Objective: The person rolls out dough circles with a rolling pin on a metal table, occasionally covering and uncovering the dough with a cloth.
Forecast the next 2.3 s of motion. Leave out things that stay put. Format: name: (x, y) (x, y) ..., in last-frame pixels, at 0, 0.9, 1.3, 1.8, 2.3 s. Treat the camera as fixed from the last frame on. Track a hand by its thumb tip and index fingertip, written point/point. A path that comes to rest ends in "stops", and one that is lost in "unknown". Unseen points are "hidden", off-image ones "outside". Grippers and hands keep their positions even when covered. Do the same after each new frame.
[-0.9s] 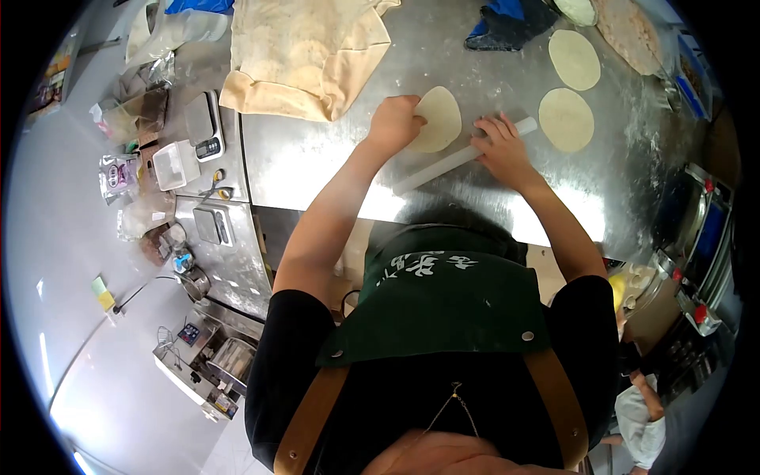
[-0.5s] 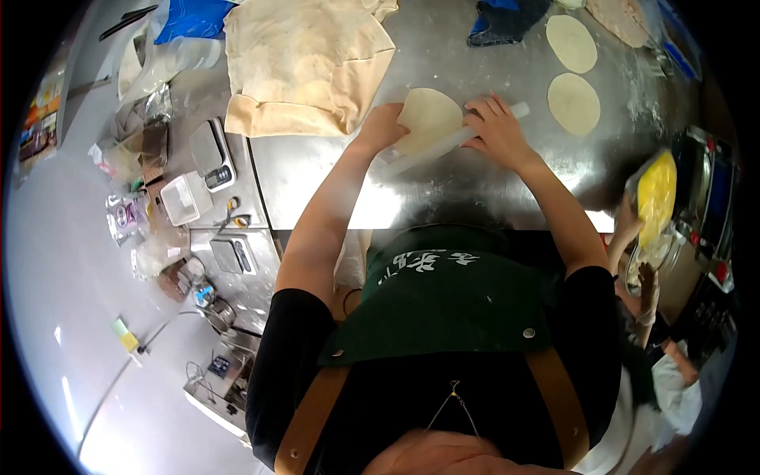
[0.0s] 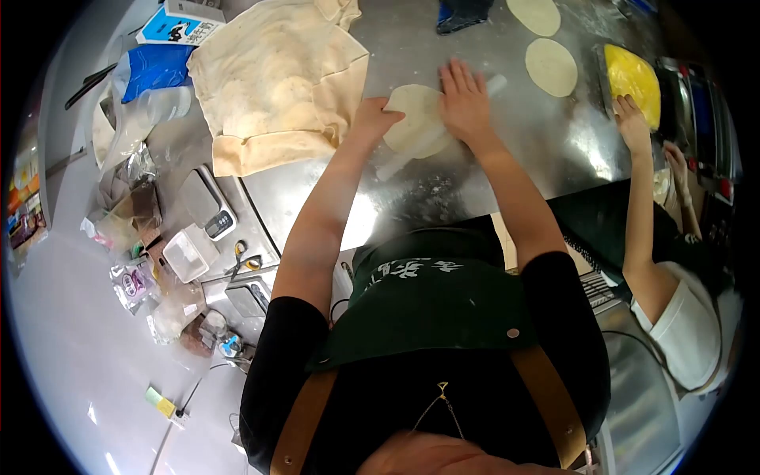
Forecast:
white rolling pin: (442, 131) (472, 193) (489, 178) stops
left hand: (402, 113)/(399, 111) (404, 103)/(392, 111) (401, 101)/(396, 105) stops
right hand: (443, 96)/(447, 72) (487, 197)/(489, 185) (486, 197)/(494, 193) stops

